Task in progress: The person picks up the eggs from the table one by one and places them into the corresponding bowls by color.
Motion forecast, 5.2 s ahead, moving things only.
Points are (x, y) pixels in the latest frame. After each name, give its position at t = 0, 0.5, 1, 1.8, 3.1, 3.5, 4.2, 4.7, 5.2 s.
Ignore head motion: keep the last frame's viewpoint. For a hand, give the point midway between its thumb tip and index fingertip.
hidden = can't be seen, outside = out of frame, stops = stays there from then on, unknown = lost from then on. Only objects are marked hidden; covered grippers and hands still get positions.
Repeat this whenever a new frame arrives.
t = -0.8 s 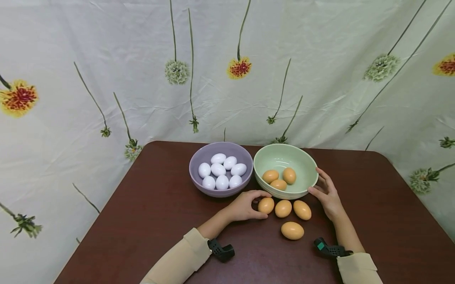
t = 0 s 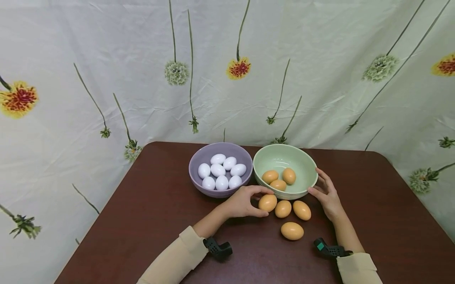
brown egg: (267, 203) (271, 197) (277, 186) (287, 178) (289, 184) stops
left hand: (262, 203) (266, 197) (271, 187) (281, 178) (284, 184) (283, 185) (284, 183) (285, 174) (282, 175)

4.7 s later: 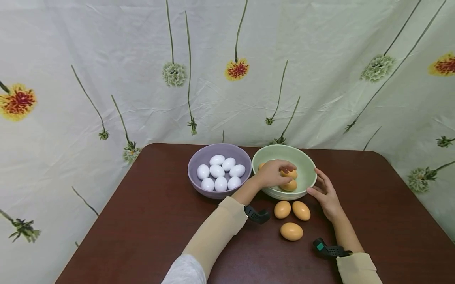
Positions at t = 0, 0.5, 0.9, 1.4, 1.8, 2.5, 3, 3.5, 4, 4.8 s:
left hand: (284, 174) (281, 175) (280, 183) (282, 196) (284, 208) (291, 226) (293, 233) (292, 240) stops

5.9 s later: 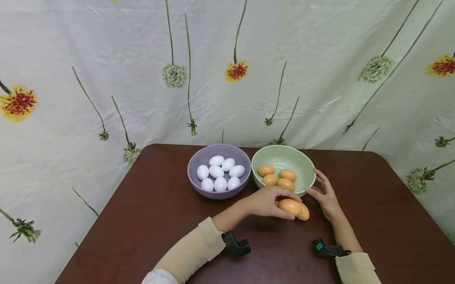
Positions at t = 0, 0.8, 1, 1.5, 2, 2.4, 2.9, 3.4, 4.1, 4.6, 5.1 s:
brown egg: (289, 207) (284, 181) (282, 179) (281, 182) (282, 184) (282, 185) (282, 186) (282, 186) (282, 187) (282, 186) (279, 184)
left hand: (288, 209) (283, 182) (280, 180) (279, 182) (279, 185) (279, 186) (277, 187) (276, 189) (276, 188) (278, 187) (281, 176)

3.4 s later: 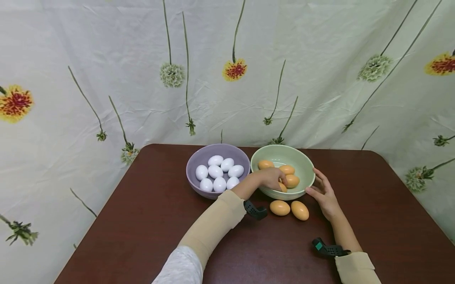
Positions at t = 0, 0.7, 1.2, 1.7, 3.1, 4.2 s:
left hand: (275, 189) (275, 188) (277, 186) (281, 176) (274, 194) (273, 209)

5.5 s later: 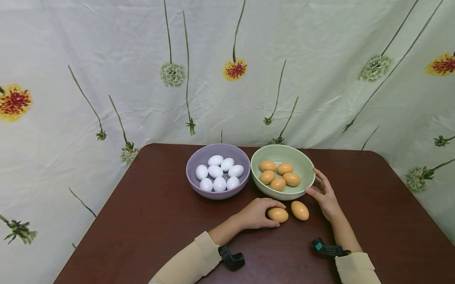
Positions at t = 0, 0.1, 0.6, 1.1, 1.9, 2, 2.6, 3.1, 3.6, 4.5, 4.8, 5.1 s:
brown egg: (277, 215) (277, 214) (277, 214) (282, 209) (287, 193) (288, 191) (289, 181) (292, 180) (292, 180) (290, 185) stops
left hand: (273, 215) (273, 216) (273, 215) (277, 210) (282, 194) (283, 192) (284, 180) (286, 180) (286, 181) (284, 184) stops

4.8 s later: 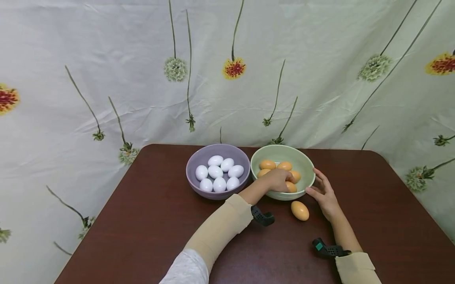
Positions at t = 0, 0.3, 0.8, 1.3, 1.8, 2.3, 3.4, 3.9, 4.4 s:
left hand: (283, 186) (282, 186) (284, 185) (287, 182) (289, 185) (292, 195) (297, 212) (299, 215) (297, 219)

